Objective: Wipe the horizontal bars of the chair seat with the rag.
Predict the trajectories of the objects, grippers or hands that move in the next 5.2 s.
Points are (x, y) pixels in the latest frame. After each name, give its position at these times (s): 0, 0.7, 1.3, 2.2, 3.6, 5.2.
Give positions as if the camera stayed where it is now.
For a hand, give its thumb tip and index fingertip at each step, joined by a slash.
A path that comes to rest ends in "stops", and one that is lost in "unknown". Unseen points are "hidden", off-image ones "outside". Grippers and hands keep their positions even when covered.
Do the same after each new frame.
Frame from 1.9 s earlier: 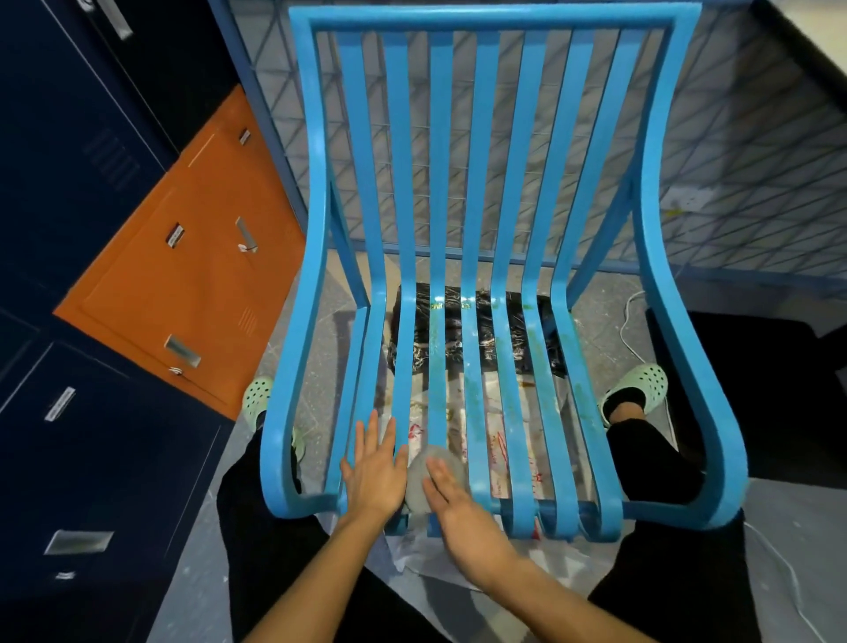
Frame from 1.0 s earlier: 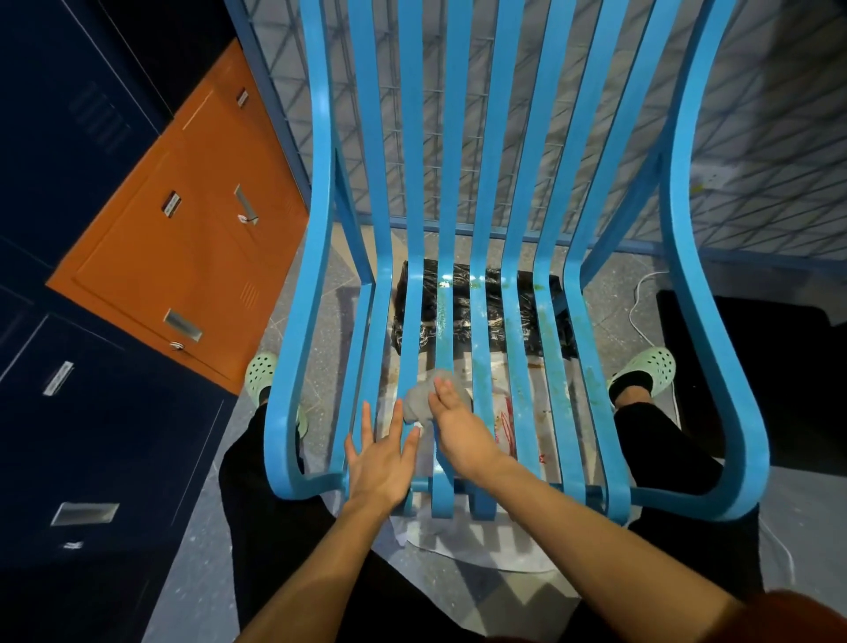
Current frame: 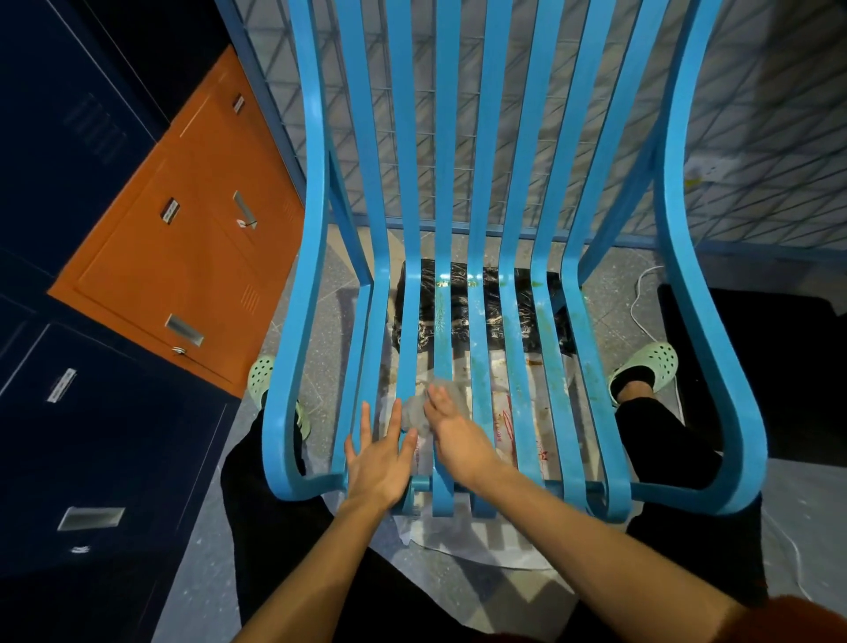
gray rag: (434, 402) (429, 368) (440, 442) (435, 398) (435, 408) (433, 281)
left hand: (414, 426)/(395, 395) (416, 425)/(394, 394) (415, 428)/(395, 394) (415, 404)/(400, 380) (408, 390)/(403, 359) (412, 382)/(405, 361)
right hand: (441, 425)/(425, 388) (430, 386)/(431, 367) (443, 469)/(424, 424) (429, 416)/(420, 387) (439, 423)/(429, 398) (441, 296)/(429, 286)

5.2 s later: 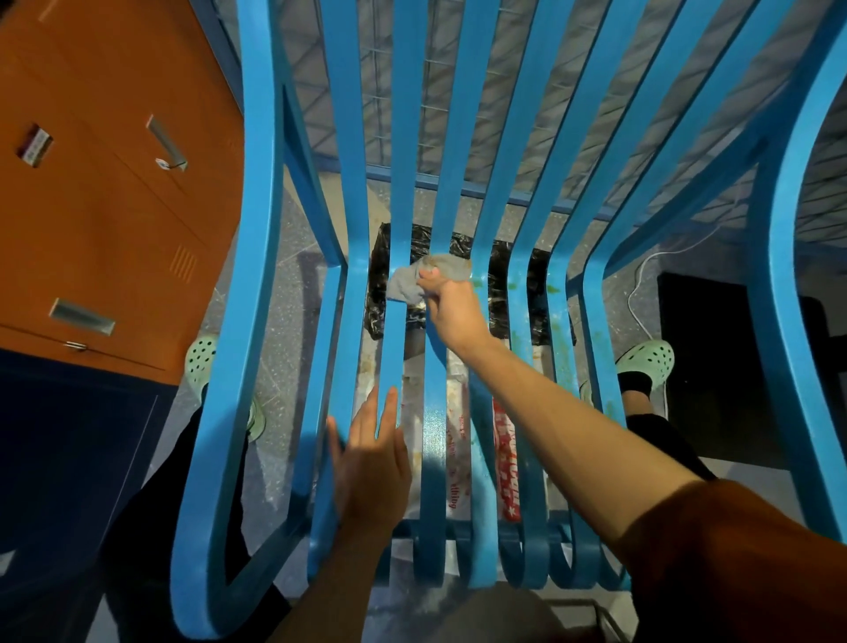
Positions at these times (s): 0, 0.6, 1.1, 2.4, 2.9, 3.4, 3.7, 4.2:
gray rag: (425, 277) (421, 306) (425, 414) (423, 273) (422, 271) (416, 367) (417, 487) (429, 470)
left hand: (396, 422)/(386, 388) (399, 428)/(388, 391) (393, 434)/(388, 395) (397, 424)/(388, 393) (395, 427)/(388, 394) (384, 421)/(379, 386) (374, 429)/(375, 404) (394, 478)/(386, 447)
right hand: (435, 299)/(419, 282) (433, 331)/(419, 311) (434, 448)/(415, 416) (438, 294)/(419, 278) (437, 295)/(419, 273) (437, 398)/(415, 368) (423, 513)/(400, 485) (414, 530)/(411, 514)

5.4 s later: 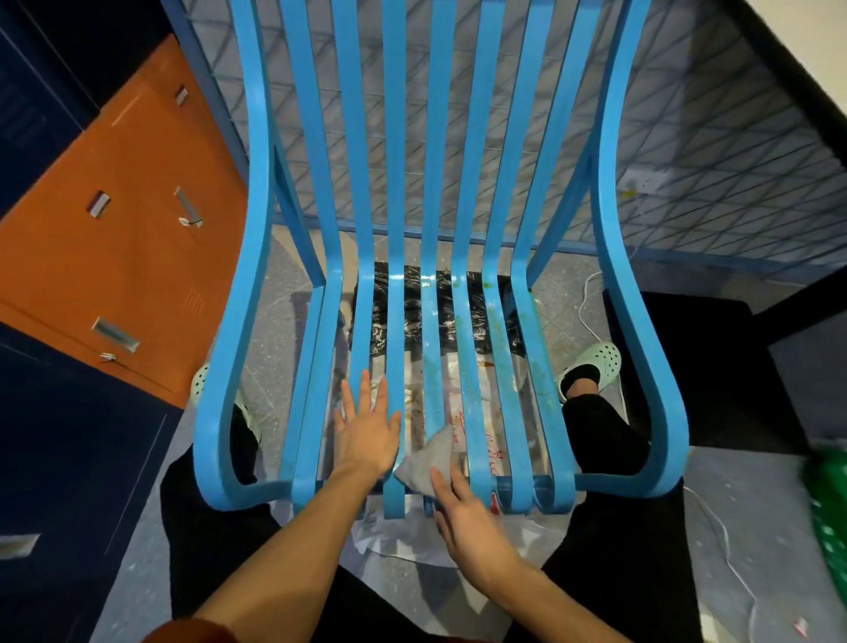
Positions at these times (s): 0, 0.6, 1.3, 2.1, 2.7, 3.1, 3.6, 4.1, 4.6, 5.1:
gray rag: (427, 464) (426, 371) (422, 373) (424, 352) (425, 312) (423, 419) (427, 368) (430, 279) (428, 269) (424, 361)
left hand: (398, 410)/(380, 376) (394, 390)/(380, 363) (393, 394)/(380, 367) (393, 393)/(378, 368) (391, 391)/(380, 372) (394, 394)/(380, 370) (396, 390)/(379, 365) (393, 393)/(382, 372) (389, 387)/(380, 372) (390, 383)/(383, 365)
right hand: (437, 504)/(433, 459) (425, 388)/(426, 367) (436, 395)/(425, 366) (413, 365)/(418, 335) (430, 322)/(435, 298) (426, 435)/(430, 398) (427, 382)/(434, 352) (434, 294)/(452, 270) (427, 283)/(446, 267) (423, 383)/(433, 348)

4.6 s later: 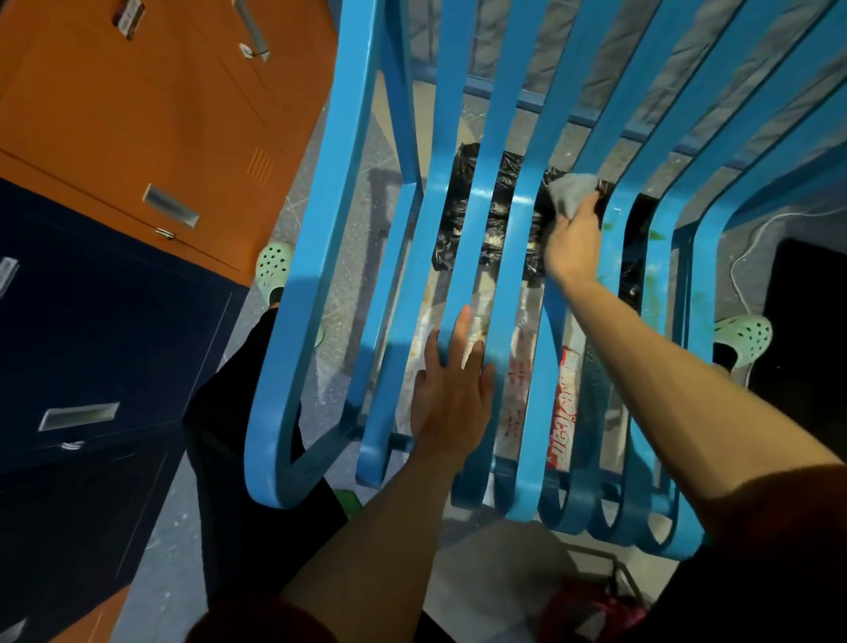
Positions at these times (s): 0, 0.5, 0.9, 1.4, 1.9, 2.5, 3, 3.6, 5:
gray rag: (572, 191) (541, 340) (533, 418) (560, 233) (553, 243) (523, 430) (548, 317) (563, 217) (545, 195)
left hand: (487, 363)/(476, 335) (490, 361)/(482, 326) (499, 367)/(487, 327) (490, 362)/(480, 337) (487, 366)/(480, 331) (498, 362)/(489, 327) (493, 356)/(473, 317) (495, 356)/(476, 309) (491, 353)/(465, 304)
right hand: (566, 214)/(599, 191) (534, 370)/(559, 325) (524, 439)/(555, 394) (560, 265)/(585, 217) (551, 275)/(566, 230) (495, 478)/(513, 431) (536, 339)/(571, 297) (550, 253)/(574, 205) (557, 206)/(554, 203)

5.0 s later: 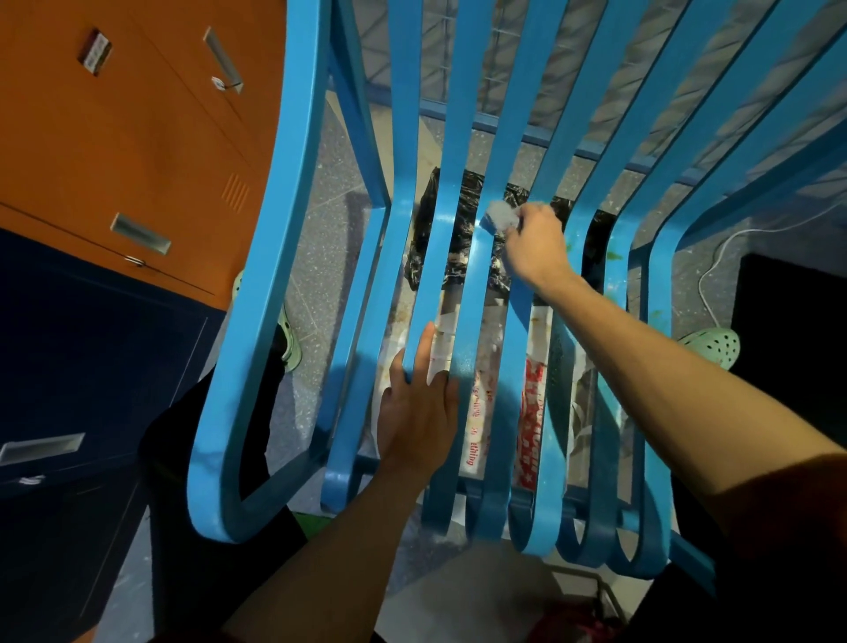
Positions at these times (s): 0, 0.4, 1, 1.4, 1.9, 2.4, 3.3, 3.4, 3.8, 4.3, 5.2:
gray rag: (504, 217) (489, 314) (496, 366) (506, 235) (481, 439) (571, 442) (534, 483) (531, 458) (540, 387) (524, 480) (548, 233)
left hand: (453, 373)/(425, 326) (455, 376)/(437, 328) (445, 380)/(435, 369) (457, 374)/(451, 349) (445, 395)/(438, 386) (485, 452)/(456, 387) (514, 461)/(507, 402) (513, 462)/(507, 403) (513, 464)/(506, 405) (504, 434)/(508, 385) (508, 401)/(514, 364)
right hand: (516, 228)/(513, 225) (497, 322)/(496, 317) (500, 384)/(494, 377) (522, 247)/(521, 235) (490, 463)/(481, 449) (592, 461)/(585, 442) (560, 508)/(547, 480) (558, 485)/(545, 454) (569, 418)/(555, 387) (541, 495)/(529, 477) (574, 258)/(570, 236)

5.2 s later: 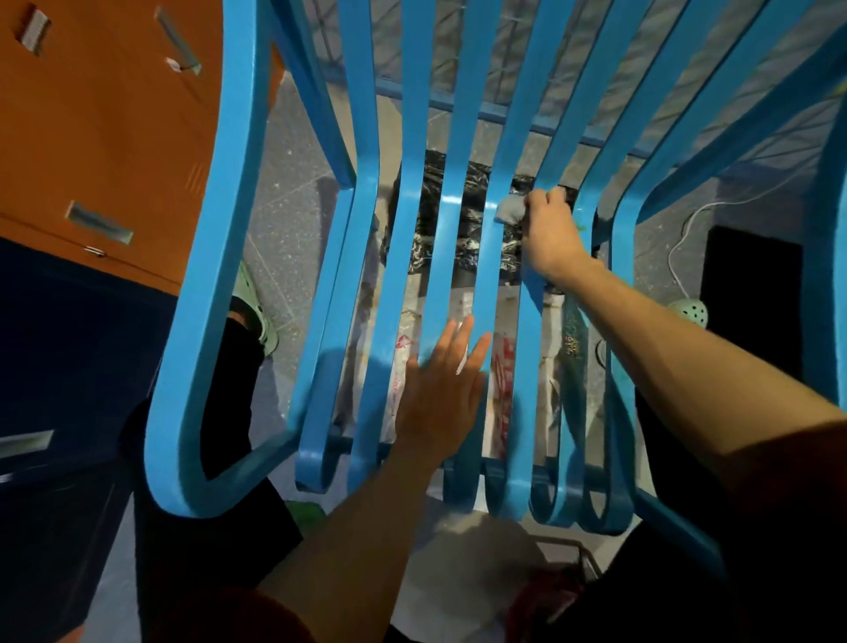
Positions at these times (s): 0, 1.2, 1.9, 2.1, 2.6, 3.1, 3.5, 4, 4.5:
gray rag: (513, 208) (519, 191) (508, 220) (506, 260) (557, 257) (515, 297) (514, 383) (529, 222) (517, 380)
left hand: (477, 373)/(483, 337) (478, 370)/(483, 337) (479, 374)/(481, 338) (476, 377)/(476, 334) (483, 369)/(483, 325) (478, 372)/(478, 334) (483, 371)/(475, 323) (479, 368)/(474, 333) (480, 371)/(470, 325)
right hand: (540, 232)/(535, 210) (542, 202)/(536, 189) (529, 227)/(517, 209) (532, 278)/(513, 258) (564, 273)/(563, 249) (532, 325)/(515, 304) (523, 416)/(499, 392) (536, 252)/(513, 237) (503, 412)/(493, 390)

